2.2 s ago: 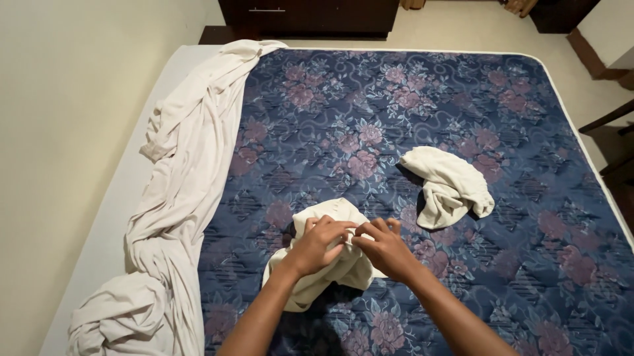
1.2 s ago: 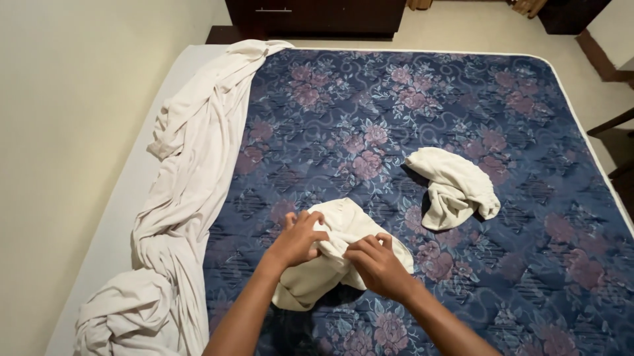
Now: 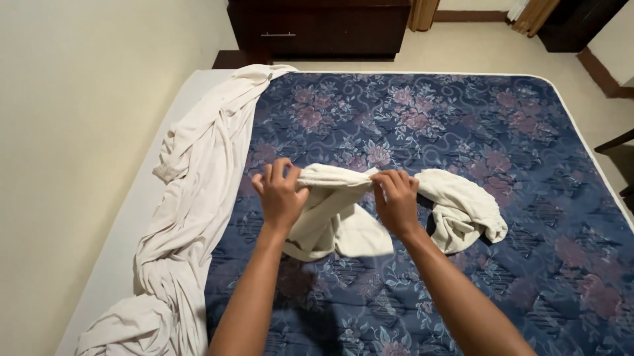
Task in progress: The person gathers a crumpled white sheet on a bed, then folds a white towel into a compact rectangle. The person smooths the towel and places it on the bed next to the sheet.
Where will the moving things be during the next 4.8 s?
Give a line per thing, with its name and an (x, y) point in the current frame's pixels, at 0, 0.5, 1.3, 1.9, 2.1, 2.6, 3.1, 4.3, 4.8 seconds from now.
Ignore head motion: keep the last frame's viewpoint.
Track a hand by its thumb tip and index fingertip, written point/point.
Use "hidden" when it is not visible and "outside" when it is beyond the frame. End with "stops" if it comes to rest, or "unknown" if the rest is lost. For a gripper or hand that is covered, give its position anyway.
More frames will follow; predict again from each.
white towel: (332, 210) (336, 234) (354, 247) (354, 243) (354, 241) (355, 239) (348, 243) (339, 250) (338, 254)
left hand: (302, 186)/(299, 174) (351, 277)/(351, 264) (357, 280)/(361, 273) (357, 276)/(354, 271) (349, 261)/(346, 252) (349, 235)/(344, 222) (313, 253)/(311, 248) (282, 262)/(279, 259) (290, 272)/(292, 259)
right hand: (374, 184)/(373, 178) (369, 289)/(369, 256) (423, 299)/(415, 281) (398, 294)/(402, 277) (388, 277)/(393, 263) (367, 252)/(372, 240) (374, 244)/(376, 241) (365, 246)/(366, 241) (359, 264)/(359, 251)

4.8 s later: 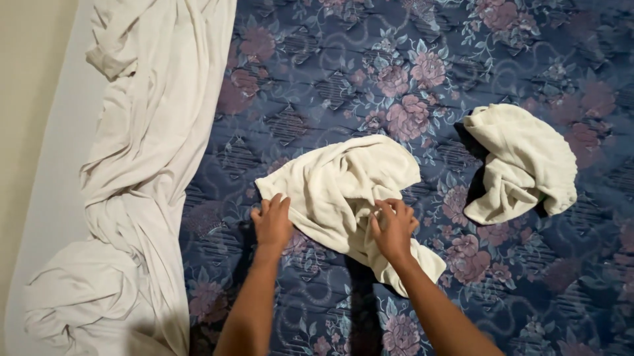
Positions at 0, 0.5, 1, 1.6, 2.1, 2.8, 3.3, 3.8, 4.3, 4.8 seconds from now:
white towel: (347, 201) (355, 195) (360, 192) (362, 187) (355, 198) (356, 203) (360, 197) (363, 207) (354, 230) (354, 237)
left hand: (285, 216)/(288, 200) (336, 223)/(344, 218) (343, 206)/(348, 200) (358, 214)/(368, 208) (318, 242)/(323, 238) (326, 240)/(333, 236) (322, 236)/(327, 231) (346, 247)/(352, 240) (331, 273)/(338, 265) (319, 284)/(326, 277)
right hand: (372, 218)/(375, 202) (359, 238)/(359, 216) (386, 210)/(401, 193) (372, 219)/(371, 207) (369, 234)/(360, 215) (351, 256)/(349, 241) (367, 215)/(367, 199) (359, 231)/(354, 219) (349, 270)/(351, 264) (352, 270)/(350, 257)

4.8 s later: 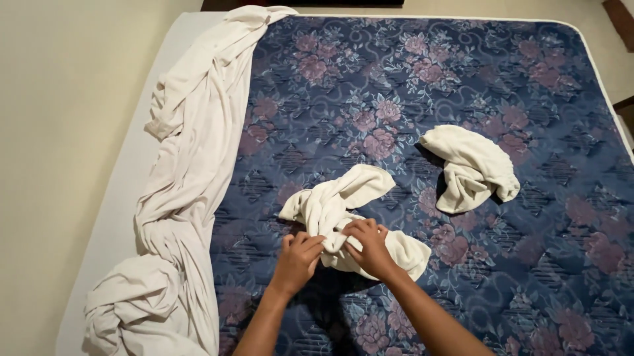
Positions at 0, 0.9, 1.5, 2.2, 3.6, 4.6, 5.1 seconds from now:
left hand: (320, 256)/(325, 248) (324, 248)/(326, 241) (315, 249)/(316, 242) (328, 250)/(330, 243) (332, 263)/(336, 256) (339, 257)/(340, 251) (345, 250)/(343, 244)
right hand: (345, 247)/(342, 236) (343, 253)/(339, 242) (361, 246)/(362, 242) (339, 256)/(337, 243) (364, 238)/(363, 233) (370, 227)/(367, 223) (350, 244)/(347, 238)

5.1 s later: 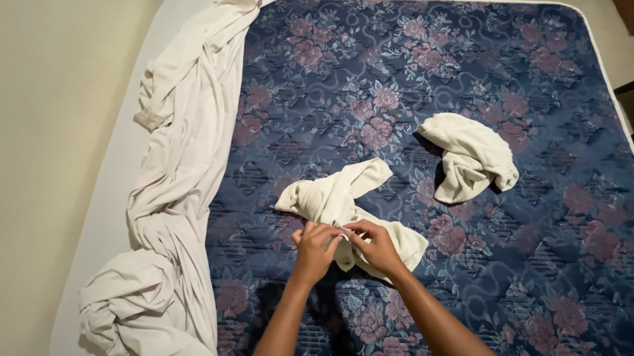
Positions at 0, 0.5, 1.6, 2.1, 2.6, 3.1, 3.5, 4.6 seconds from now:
white towel: (343, 214) (343, 211) (344, 211) (343, 209) (339, 211) (339, 214) (339, 220) (313, 220)
left hand: (342, 240)/(340, 235) (343, 238)/(341, 225) (340, 240)/(343, 231) (339, 230)/(340, 221) (339, 231)/(339, 224) (337, 232)/(339, 224) (330, 218)/(329, 211) (228, 200)/(223, 191)
right hand: (347, 234)/(344, 228) (348, 236)/(346, 222) (347, 238)/(349, 233) (345, 230)/(349, 225) (346, 231)/(347, 225) (342, 240)/(345, 229) (348, 245)/(352, 234) (373, 260)/(375, 254)

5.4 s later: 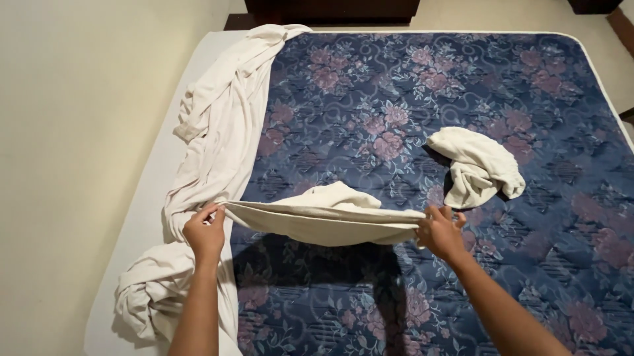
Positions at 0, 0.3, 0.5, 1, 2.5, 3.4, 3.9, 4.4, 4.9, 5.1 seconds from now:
white towel: (327, 218) (329, 214) (331, 216) (329, 214) (318, 207) (332, 198) stops
left hand: (223, 207)/(217, 204) (220, 204)/(216, 202) (219, 202)/(213, 200) (212, 200)/(206, 198) (226, 196)/(226, 189) (278, 189)/(277, 183) (275, 191)/(274, 185) (270, 199)/(269, 193) (261, 200)/(258, 197) (245, 200)/(247, 200)
right hand: (415, 234)/(417, 228) (424, 222)/(425, 220) (425, 216)/(425, 214) (430, 225)/(430, 221) (417, 190)/(415, 181) (387, 203)/(383, 190) (384, 202)/(377, 192) (390, 211)/(388, 207) (398, 199)/(397, 197) (406, 187)/(404, 183)

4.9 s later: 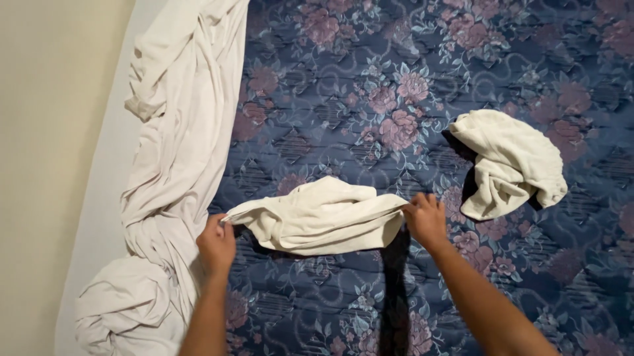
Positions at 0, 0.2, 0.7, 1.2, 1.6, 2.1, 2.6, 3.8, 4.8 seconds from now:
white towel: (321, 219) (319, 222) (321, 231) (324, 246) (331, 285) (351, 332) (365, 344) (371, 333) (382, 342)
left hand: (228, 222)/(225, 216) (208, 222)/(211, 220) (181, 233)/(173, 229) (173, 254)/(166, 254) (185, 339)/(181, 332) outside outside outside outside
right hand: (406, 213)/(404, 209) (418, 201)/(416, 196) (469, 197)/(469, 190) (501, 222)/(505, 217) (508, 282)/(521, 276) outside outside outside outside

